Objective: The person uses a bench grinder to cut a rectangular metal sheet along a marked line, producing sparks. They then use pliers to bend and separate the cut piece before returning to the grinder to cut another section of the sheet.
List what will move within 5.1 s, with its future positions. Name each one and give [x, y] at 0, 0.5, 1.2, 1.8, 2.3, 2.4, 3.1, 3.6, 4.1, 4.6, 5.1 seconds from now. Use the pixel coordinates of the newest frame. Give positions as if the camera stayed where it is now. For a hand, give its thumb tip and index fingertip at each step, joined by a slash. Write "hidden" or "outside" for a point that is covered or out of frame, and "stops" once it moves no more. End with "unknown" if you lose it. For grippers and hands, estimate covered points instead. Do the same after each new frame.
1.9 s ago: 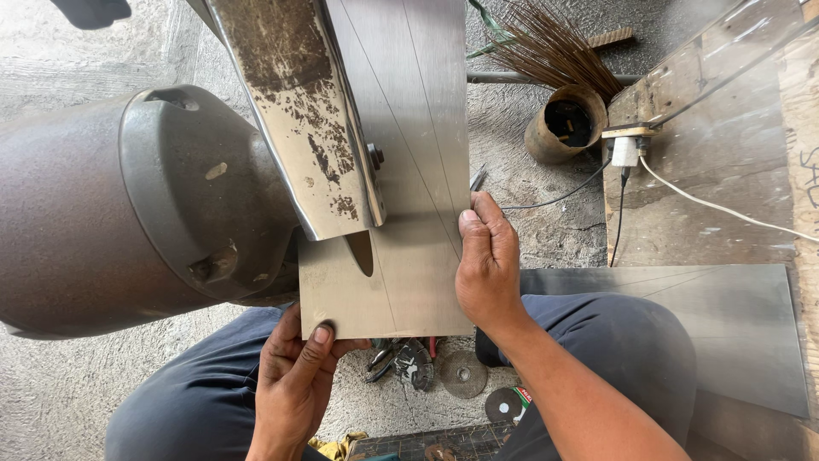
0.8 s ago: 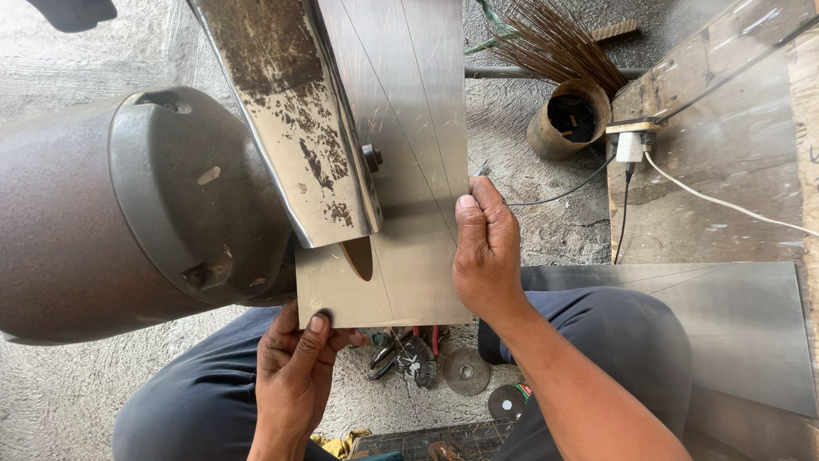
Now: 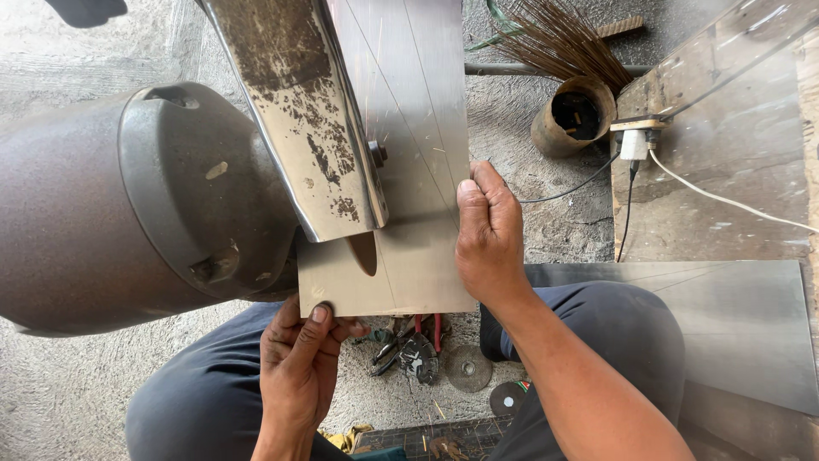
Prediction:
rectangular steel sheet with scribed lines and a slit: [415, 128] [414, 126] [413, 115] [412, 108] [409, 103] [410, 103] [407, 96] [410, 100] [411, 109] [410, 124] [414, 159]
left hand: [318, 310]/[331, 292] [320, 307]/[330, 289] [313, 290]/[326, 278] [308, 278]/[317, 272] [304, 270]/[318, 271] [303, 271]/[317, 272] [302, 263]/[318, 266] [301, 267]/[311, 273] [310, 281]/[321, 287] [317, 298]/[330, 305] [345, 345]/[360, 339]
right hand: [465, 184]/[451, 197] [464, 173]/[453, 190] [460, 160]/[458, 187] [457, 147]/[458, 175] [454, 135]/[453, 163] [453, 134]/[452, 162] [451, 125]/[451, 154] [453, 131]/[448, 156] [458, 150]/[449, 171] [461, 170]/[454, 191] [482, 213]/[466, 218]

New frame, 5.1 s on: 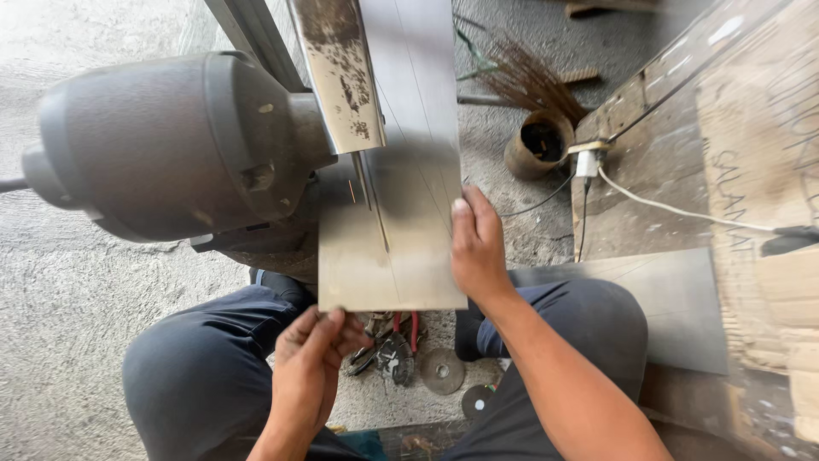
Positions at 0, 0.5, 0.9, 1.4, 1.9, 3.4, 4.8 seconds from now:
rectangular steel sheet with scribed lines and a slit: [403, 151] [473, 312] [491, 339] [472, 292] [521, 240] [375, 360] [359, 347]
left hand: [332, 316]/[346, 313] [406, 441]/[405, 410] [442, 411]/[429, 404] [493, 341]/[478, 347] [393, 302]/[376, 308] [296, 365]/[300, 318] [272, 365]/[278, 316]
right hand: [458, 198]/[445, 204] [551, 325]/[530, 315] [558, 309]/[531, 315] [433, 384]/[445, 361] [588, 260]/[574, 257] [439, 262]/[420, 268] [427, 262]/[416, 280]

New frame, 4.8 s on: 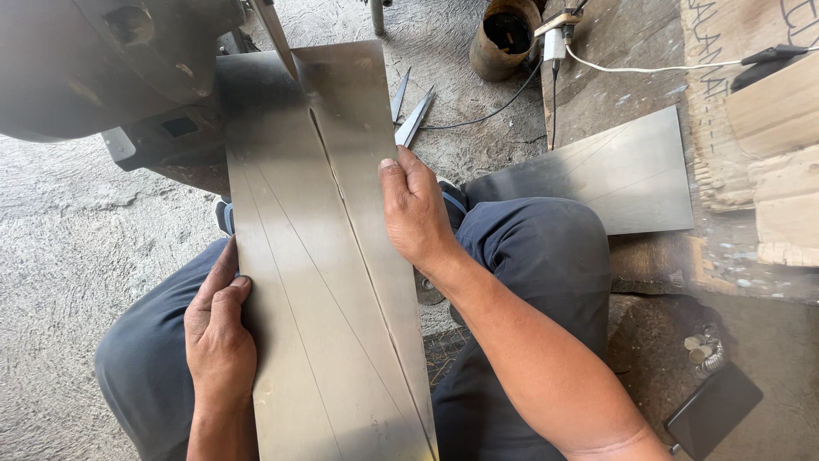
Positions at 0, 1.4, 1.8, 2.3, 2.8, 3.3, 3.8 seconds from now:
rectangular steel sheet with scribed lines and a slit: [328, 256] [322, 243] [325, 237] [324, 233] [322, 225] stops
left hand: [239, 283]/[238, 237] [231, 271]/[228, 228] [238, 267]/[234, 226] [236, 262]/[232, 221] [233, 252]/[230, 211] [231, 246]/[227, 204] [227, 244]/[225, 203]
right hand: [385, 159]/[378, 182] [379, 150]/[368, 169] [380, 144]/[371, 163] [377, 137]/[370, 160] [373, 127]/[370, 153] [372, 119]/[369, 148] [370, 116]/[376, 150]

